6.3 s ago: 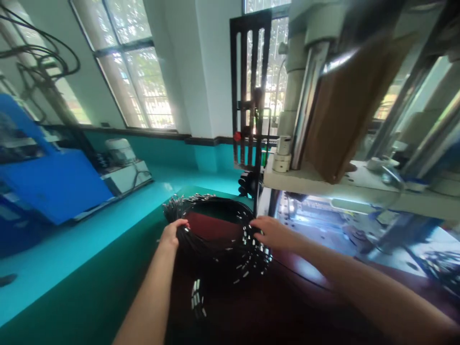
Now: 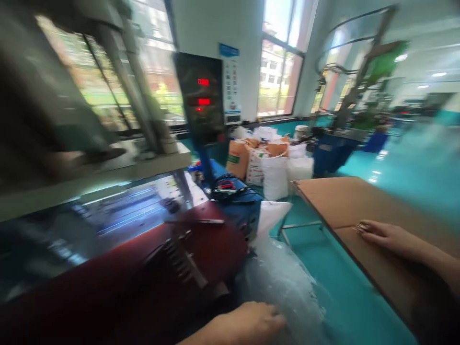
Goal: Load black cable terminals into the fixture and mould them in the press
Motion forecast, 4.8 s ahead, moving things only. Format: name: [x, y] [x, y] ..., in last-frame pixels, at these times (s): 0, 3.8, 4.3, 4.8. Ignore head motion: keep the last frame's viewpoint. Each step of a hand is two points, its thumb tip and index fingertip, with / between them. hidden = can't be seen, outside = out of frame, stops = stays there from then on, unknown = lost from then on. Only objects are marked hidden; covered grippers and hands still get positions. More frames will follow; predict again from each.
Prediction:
left hand: outside/[289, 335] [121, 210]/[123, 212] [105, 206]/[110, 209] [106, 205]/[113, 209]
right hand: [346, 232]/[339, 223] [144, 204]/[142, 206] [157, 195]/[159, 195] [158, 197]/[153, 199]

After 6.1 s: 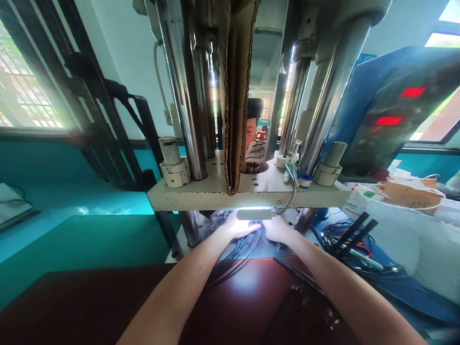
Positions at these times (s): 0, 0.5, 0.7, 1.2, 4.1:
small bunch of black cables with metal terminals: [236, 259] [230, 260] [228, 260] stops
right hand: [266, 225]/[257, 217] [250, 221]/[243, 218] [247, 221]/[245, 222] [245, 222]/[243, 221] [268, 214]/[265, 216]

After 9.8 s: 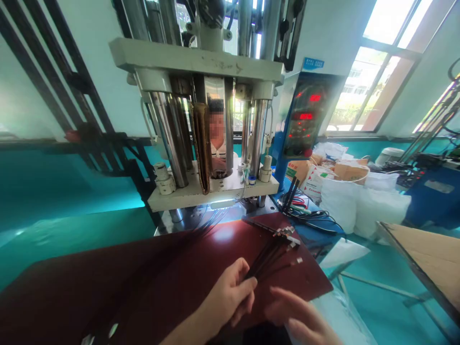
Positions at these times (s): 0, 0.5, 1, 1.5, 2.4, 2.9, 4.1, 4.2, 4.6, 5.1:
small bunch of black cables with metal terminals: [262, 261] [248, 283] [255, 278] [251, 277] [253, 271] [246, 269] [240, 268] [240, 267] [243, 264] [238, 264]
slotted metal fixture bar: [272, 230] [272, 230] [272, 230] [267, 231] [259, 244] [259, 247] [259, 246] [259, 246] [258, 248] [255, 248]
left hand: [258, 277]/[249, 281] [253, 294]/[257, 299] [265, 278]/[265, 284] [261, 274]/[261, 274] [267, 269]/[261, 274] [259, 261]/[257, 269] [254, 256]/[252, 262] unknown
right hand: [287, 327]/[271, 299] [247, 289]/[232, 269] [252, 254]/[240, 240] [268, 240]/[263, 228] [271, 258]/[262, 250] [268, 261]/[260, 251] [269, 260]/[262, 250] [269, 260]/[262, 250] [268, 260]/[261, 249] [267, 262]/[259, 252]

